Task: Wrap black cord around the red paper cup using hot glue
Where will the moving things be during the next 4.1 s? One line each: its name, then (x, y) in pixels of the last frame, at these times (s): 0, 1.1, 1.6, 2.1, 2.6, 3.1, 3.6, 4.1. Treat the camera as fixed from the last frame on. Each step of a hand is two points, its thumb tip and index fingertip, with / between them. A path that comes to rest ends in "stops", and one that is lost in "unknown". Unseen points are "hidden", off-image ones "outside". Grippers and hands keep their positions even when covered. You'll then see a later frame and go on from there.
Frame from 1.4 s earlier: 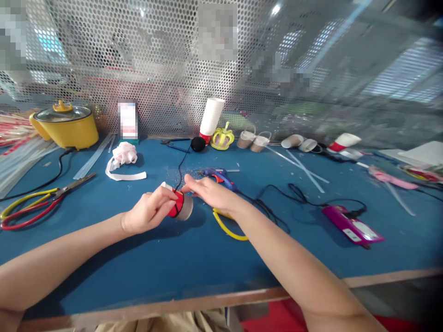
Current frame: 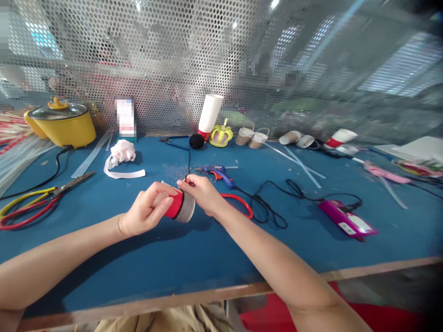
red paper cup: (180, 206) (174, 196) (173, 197) (174, 195) (173, 190) (180, 207) (178, 204) (174, 202)
black cord: (186, 181) (189, 175) (188, 173) (189, 174) (185, 170) (175, 179) (178, 180) (179, 177)
left hand: (170, 199)/(174, 195) (168, 181)/(170, 184) (169, 183)/(171, 186) (168, 181)/(170, 184) (167, 181)/(173, 170) (177, 195)/(185, 190) (174, 198)/(179, 193) (173, 187)/(173, 192)

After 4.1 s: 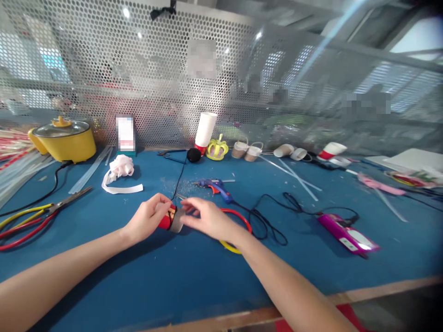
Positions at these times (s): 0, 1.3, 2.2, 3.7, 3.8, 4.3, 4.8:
blue hot glue gun: (217, 186) (202, 208) (199, 219) (201, 215) (201, 215) (198, 220) (201, 210)
left hand: (170, 203)/(170, 208) (167, 197)/(166, 200) stops
right hand: (185, 213)/(182, 200) (198, 219)/(207, 230) (198, 224)/(204, 230) (199, 222)/(207, 228) (199, 222)/(207, 228) (199, 227)/(204, 232) (199, 218)/(206, 227)

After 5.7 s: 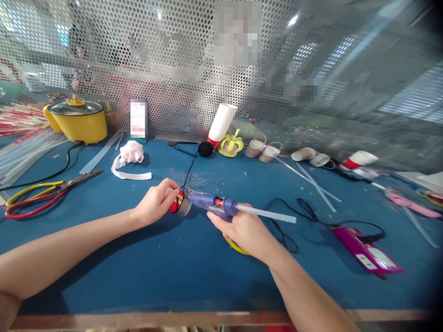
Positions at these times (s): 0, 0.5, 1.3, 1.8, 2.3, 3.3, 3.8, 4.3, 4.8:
red paper cup: (179, 203) (180, 200) (185, 202) (188, 211) (185, 211) (184, 212) (184, 212) (183, 200) (182, 213)
blue hot glue gun: (215, 204) (233, 176) (229, 179) stops
black cord: (186, 180) (185, 178) (183, 177) (194, 177) (196, 193) (192, 190) (192, 184) (193, 182) (187, 185)
left hand: (177, 191)/(178, 192) (177, 190)/(177, 190) (179, 195)/(182, 194) (184, 208)/(188, 204) (181, 196)/(183, 192) (183, 197)/(184, 194) (182, 198)/(182, 194) (179, 196)/(182, 188) (185, 199)/(192, 199)
right hand: (211, 213)/(219, 226) (224, 186)/(227, 186) (207, 174)/(206, 187) (182, 183)/(179, 184) (200, 172)/(200, 187) (187, 180)/(193, 196) (183, 183)/(198, 198) (196, 182)/(188, 192) (192, 200)/(178, 197)

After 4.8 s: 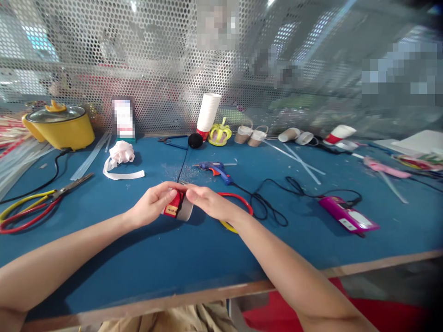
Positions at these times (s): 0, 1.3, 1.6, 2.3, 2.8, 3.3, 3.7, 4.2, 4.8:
red paper cup: (177, 205) (170, 195) (170, 195) (168, 195) (168, 195) (172, 197) (170, 197) (173, 198) (170, 196)
blue hot glue gun: (216, 169) (210, 176) (203, 189) (201, 196) (201, 196) (203, 187) (204, 192) (206, 186) (202, 197)
black cord: (179, 178) (173, 174) (172, 175) (172, 174) (171, 174) (171, 176) (171, 175) (171, 177) (171, 174)
left hand: (178, 191)/(185, 190) (167, 181)/(170, 186) (167, 179)/(170, 185) (167, 179)/(169, 185) (167, 179)/(170, 186) (169, 185)/(172, 187) (168, 185)/(170, 187) (169, 189)/(172, 188) (168, 183)/(169, 186)
right hand: (185, 191)/(172, 190) (206, 190)/(205, 192) (201, 201)/(207, 208) (200, 204)/(204, 207) (200, 204)/(202, 205) (202, 198)/(204, 201) (203, 203)/(203, 203) (202, 197)/(212, 208) (203, 204)/(202, 205)

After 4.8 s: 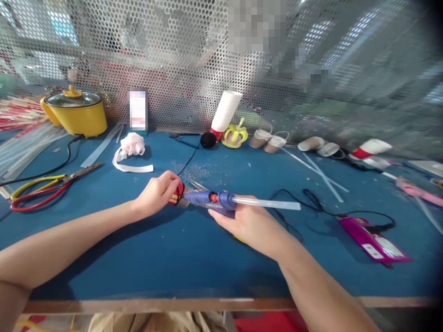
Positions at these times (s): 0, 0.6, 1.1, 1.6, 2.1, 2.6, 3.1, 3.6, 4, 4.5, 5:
red paper cup: (178, 195) (177, 193) (178, 194) (180, 196) (177, 193) (179, 195) (182, 195) (187, 201) (184, 197) (186, 204) (188, 206)
blue hot glue gun: (213, 200) (209, 205) (214, 195) (214, 188) (210, 203) (214, 188) (225, 164) (227, 166) (229, 167) (232, 170) (232, 170)
black cord: (181, 172) (181, 171) (181, 172) (181, 173) (182, 172) (181, 172) (181, 171) (185, 176) (194, 179) stops
left hand: (177, 181)/(178, 184) (177, 179)/(178, 184) (177, 178)/(179, 183) (178, 181)/(180, 185) (177, 178)/(179, 183) (177, 180)/(179, 184) (176, 184)/(181, 184) (179, 193)/(188, 191) (178, 185)/(182, 181) (179, 191)/(184, 187) (178, 196)/(186, 191)
right hand: (213, 208)/(211, 208) (213, 209)/(214, 213) (213, 203)/(214, 204) (212, 199)/(213, 202) (211, 209)/(212, 212) (211, 198)/(213, 203) (224, 166)/(226, 175) (201, 169)/(199, 178) (195, 166)/(194, 173) (195, 167)/(196, 176) (188, 176)/(193, 186)

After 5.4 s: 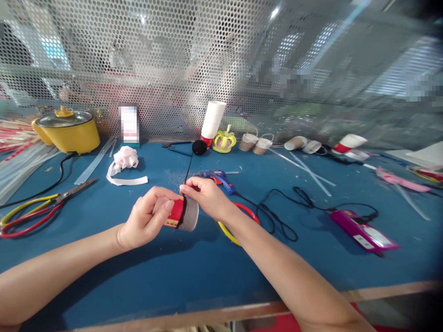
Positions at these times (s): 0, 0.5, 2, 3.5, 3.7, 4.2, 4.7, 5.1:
red paper cup: (181, 213) (177, 213) (177, 209) (172, 202) stops
blue hot glue gun: (217, 177) (217, 177) (215, 175) (204, 213) (204, 214) (202, 218) (208, 208) (206, 211)
black cord: (185, 187) (183, 185) (176, 181) stops
left hand: (169, 203)/(176, 198) (169, 191)/(173, 192) (175, 197)/(175, 200) (171, 189)/(169, 189) stops
right hand: (179, 185)/(188, 195) (175, 192)/(183, 199) (220, 176)/(219, 173) (204, 217)/(209, 222) (205, 218)/(211, 225) (207, 222)/(208, 227) (207, 214)/(215, 220) (206, 217)/(215, 223)

